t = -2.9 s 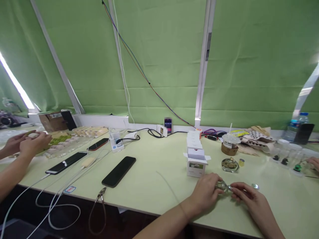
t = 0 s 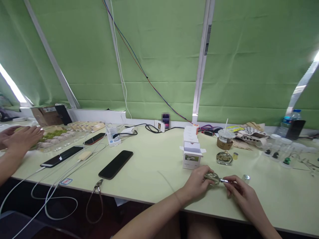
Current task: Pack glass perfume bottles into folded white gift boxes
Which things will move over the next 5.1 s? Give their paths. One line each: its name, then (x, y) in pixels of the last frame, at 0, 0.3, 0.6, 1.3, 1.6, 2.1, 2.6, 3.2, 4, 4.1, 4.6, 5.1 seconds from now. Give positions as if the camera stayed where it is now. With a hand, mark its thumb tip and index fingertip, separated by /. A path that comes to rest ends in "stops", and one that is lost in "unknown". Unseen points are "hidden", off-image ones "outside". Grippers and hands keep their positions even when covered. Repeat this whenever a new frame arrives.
silver perfume cap: (246, 178) (246, 178) (246, 178) (246, 178) (246, 178) (246, 178) (240, 180) (227, 182) (225, 180) (225, 178) (220, 175) (220, 173)
left hand: (214, 182)/(215, 176) (213, 183)/(215, 178) (214, 183)/(216, 177) (209, 183)/(214, 180) (211, 183)/(214, 178) (215, 186)/(214, 178) (214, 185)/(212, 176) (216, 187)/(215, 178) (215, 186)/(214, 177) (214, 185)/(213, 176) (185, 157)/(185, 154) (191, 159)/(189, 149)
right hand: (225, 182)/(225, 182) (223, 179)/(226, 193) (229, 178)/(223, 185) (223, 181)/(225, 195) (227, 179)/(221, 185) (225, 184)/(222, 186) (241, 180)/(237, 177) (233, 185)/(229, 180) (229, 184)/(225, 174) (226, 185)/(224, 171) (219, 181)/(216, 167) (220, 178)/(217, 167)

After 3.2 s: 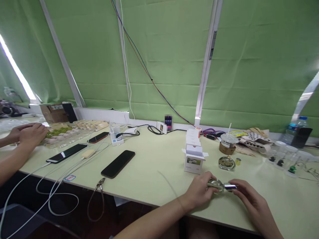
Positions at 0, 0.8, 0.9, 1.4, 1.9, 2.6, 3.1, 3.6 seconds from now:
round glass perfume bottle: (216, 186) (215, 186) (216, 187) (213, 188) (213, 187) (201, 170) (194, 167) (191, 158)
silver perfume cap: (230, 187) (228, 186) (228, 183) (222, 180) (223, 178) (212, 171) hidden hidden
white gift box with green picture: (193, 163) (193, 163) (193, 163) (193, 163) (193, 163) (195, 171) (194, 170) (191, 162)
left hand: (218, 192)/(218, 182) (217, 191)/(216, 182) (216, 190)/(215, 180) (188, 160)/(188, 157) (193, 162)/(191, 152) (195, 176)/(194, 161) (193, 175)/(193, 160) (191, 168)/(189, 154)
right hand: (235, 190)/(231, 185) (232, 190)/(228, 179) (229, 190)/(226, 176) (222, 186)/(219, 172) (222, 183)/(220, 171) (213, 177)/(208, 169) (205, 170)/(192, 162) (197, 160)/(190, 151)

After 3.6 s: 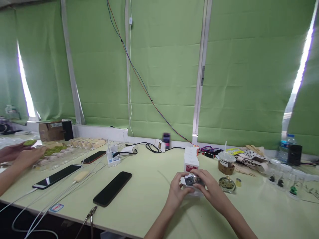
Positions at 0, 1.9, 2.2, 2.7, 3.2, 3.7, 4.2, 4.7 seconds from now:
left hand: (192, 191)/(190, 175) (189, 195)/(181, 181) (196, 190)/(186, 172) (190, 185)/(186, 177) (189, 185)/(188, 182) (188, 184)/(189, 185) (193, 189)/(189, 185) (194, 192)/(186, 180)
right hand: (198, 182)/(190, 172) (202, 177)/(200, 171) (202, 179)/(198, 178) (202, 180)/(198, 181) (210, 176)/(205, 178) (203, 180)/(201, 181) (201, 183)/(197, 179) (201, 182)/(197, 182)

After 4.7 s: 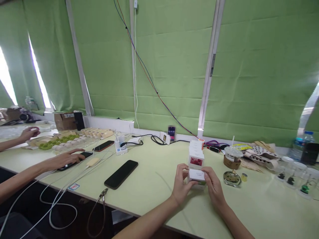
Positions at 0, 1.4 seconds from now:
left hand: (197, 182)/(189, 171) (191, 173)/(186, 162)
right hand: (205, 173)/(201, 173) (193, 184)/(200, 161)

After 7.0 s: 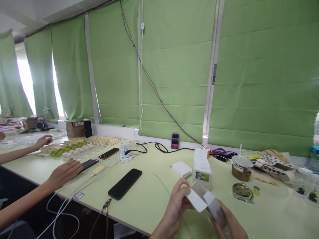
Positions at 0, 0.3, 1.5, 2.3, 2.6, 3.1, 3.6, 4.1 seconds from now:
white gift box with yellow flower picture: (208, 201) (214, 199) (200, 199) (213, 211) (205, 208) (213, 220) (217, 226) (200, 202)
left hand: (189, 185)/(188, 186) (196, 188)/(194, 184) (208, 229)/(198, 193) (193, 213)/(200, 202) (188, 201)/(187, 197) (193, 206)/(194, 209) (196, 212)/(197, 214) (186, 200)/(181, 199)

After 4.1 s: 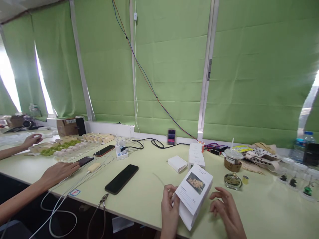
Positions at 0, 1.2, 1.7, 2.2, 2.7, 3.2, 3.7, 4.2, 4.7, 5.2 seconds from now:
left hand: (180, 191)/(176, 191) (200, 225)/(189, 188) (192, 213)/(182, 183) (196, 218)/(186, 189) (200, 224)/(187, 191) (196, 217)/(187, 189) (197, 215)/(186, 188) (196, 217)/(187, 189) (196, 217)/(186, 188) (195, 213)/(186, 188)
right hand: (218, 200)/(215, 189) (214, 212)/(205, 184) (211, 217)/(202, 188) (210, 205)/(204, 186) (210, 205)/(204, 187) (209, 208)/(202, 187) stops

